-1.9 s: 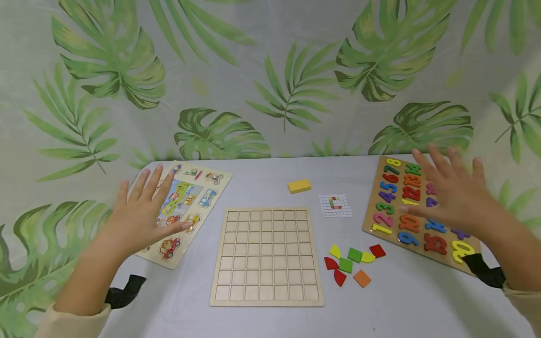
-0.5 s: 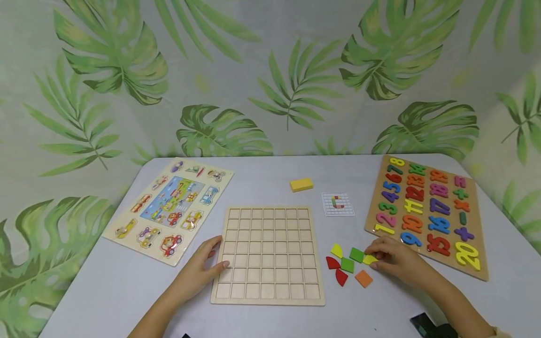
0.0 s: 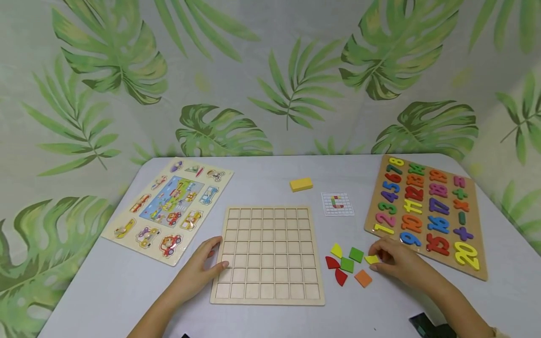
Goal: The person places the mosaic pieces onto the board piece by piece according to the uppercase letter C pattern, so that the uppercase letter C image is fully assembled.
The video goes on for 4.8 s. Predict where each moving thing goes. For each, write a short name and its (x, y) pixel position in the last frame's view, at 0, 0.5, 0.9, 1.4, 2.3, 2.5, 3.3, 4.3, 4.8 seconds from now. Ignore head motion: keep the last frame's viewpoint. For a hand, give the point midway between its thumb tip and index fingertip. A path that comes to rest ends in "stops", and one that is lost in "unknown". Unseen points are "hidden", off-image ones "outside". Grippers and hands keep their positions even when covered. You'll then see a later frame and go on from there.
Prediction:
yellow quarter-circle tile: (372, 259) (373, 259) (346, 248) (270, 210) (257, 223) stops
right hand: (371, 260) (369, 258) (344, 243) (274, 209) (259, 220) (261, 221) (267, 211) (373, 245) (372, 254)

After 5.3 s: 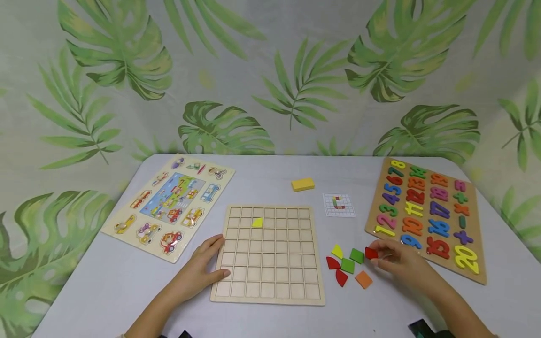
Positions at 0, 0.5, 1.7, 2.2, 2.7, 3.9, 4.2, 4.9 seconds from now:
red square tile: (371, 253) (330, 227) (271, 222) stops
yellow quarter-circle tile: (338, 252) (338, 252) (338, 252) (338, 252) (338, 252) (337, 247) (336, 243) (283, 214)
right hand: (370, 252) (331, 227) (274, 221) (274, 220) (302, 210) (337, 246) (334, 242) (287, 213)

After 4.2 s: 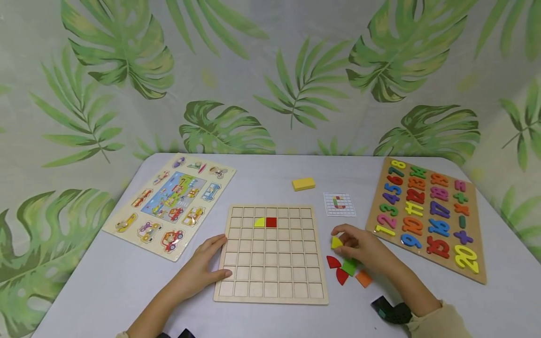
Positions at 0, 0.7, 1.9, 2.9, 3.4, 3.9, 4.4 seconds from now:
yellow quarter-circle tile: (336, 242) (284, 214) (282, 222) stops
green square tile: (357, 256) (357, 256) (357, 256) (357, 256) (357, 257) (357, 254) (328, 226)
right hand: (335, 242) (288, 212) (282, 219) (340, 232) (356, 257) (358, 255) (328, 227)

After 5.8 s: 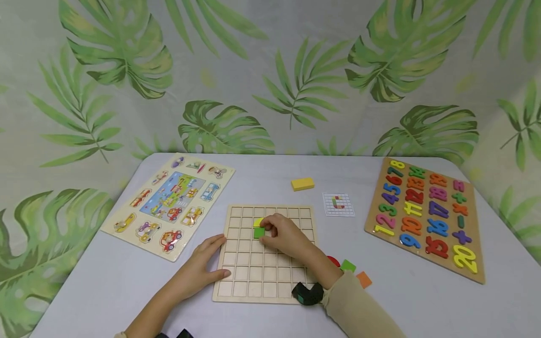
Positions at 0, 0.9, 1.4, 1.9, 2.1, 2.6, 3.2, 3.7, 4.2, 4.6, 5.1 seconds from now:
green square tile: (348, 267) (348, 267) (348, 267) (347, 266) (347, 264) (331, 247) (259, 229) (259, 244) stops
right hand: (263, 232) (277, 226) (334, 248) (346, 265) (348, 263) (332, 247) (264, 230) (261, 245) (264, 244) (270, 231) (322, 238)

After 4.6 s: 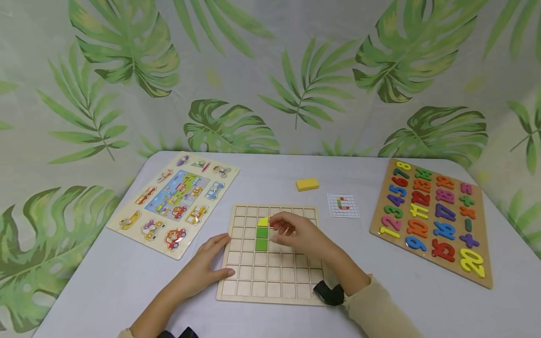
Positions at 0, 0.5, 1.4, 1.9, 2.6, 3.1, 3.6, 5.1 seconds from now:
red quarter-circle tile: (344, 278) (344, 278) (343, 276) (341, 268) (262, 250) (262, 258) stops
right hand: (275, 231) (326, 239) (342, 276) (341, 270) (266, 252) (263, 260) (264, 259) (330, 253)

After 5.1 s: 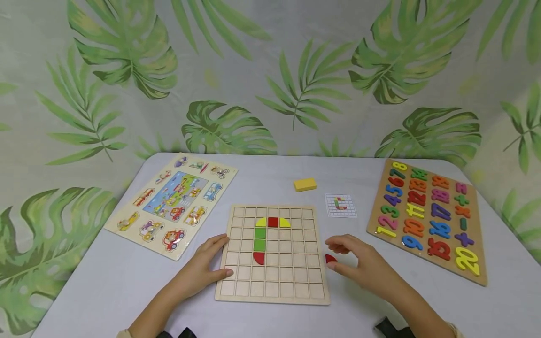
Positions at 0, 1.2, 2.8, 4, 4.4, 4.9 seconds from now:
orange square tile: hidden (364, 274) (274, 258) stops
right hand: (328, 252) (362, 273) (275, 257) (322, 250) (329, 257) (329, 262)

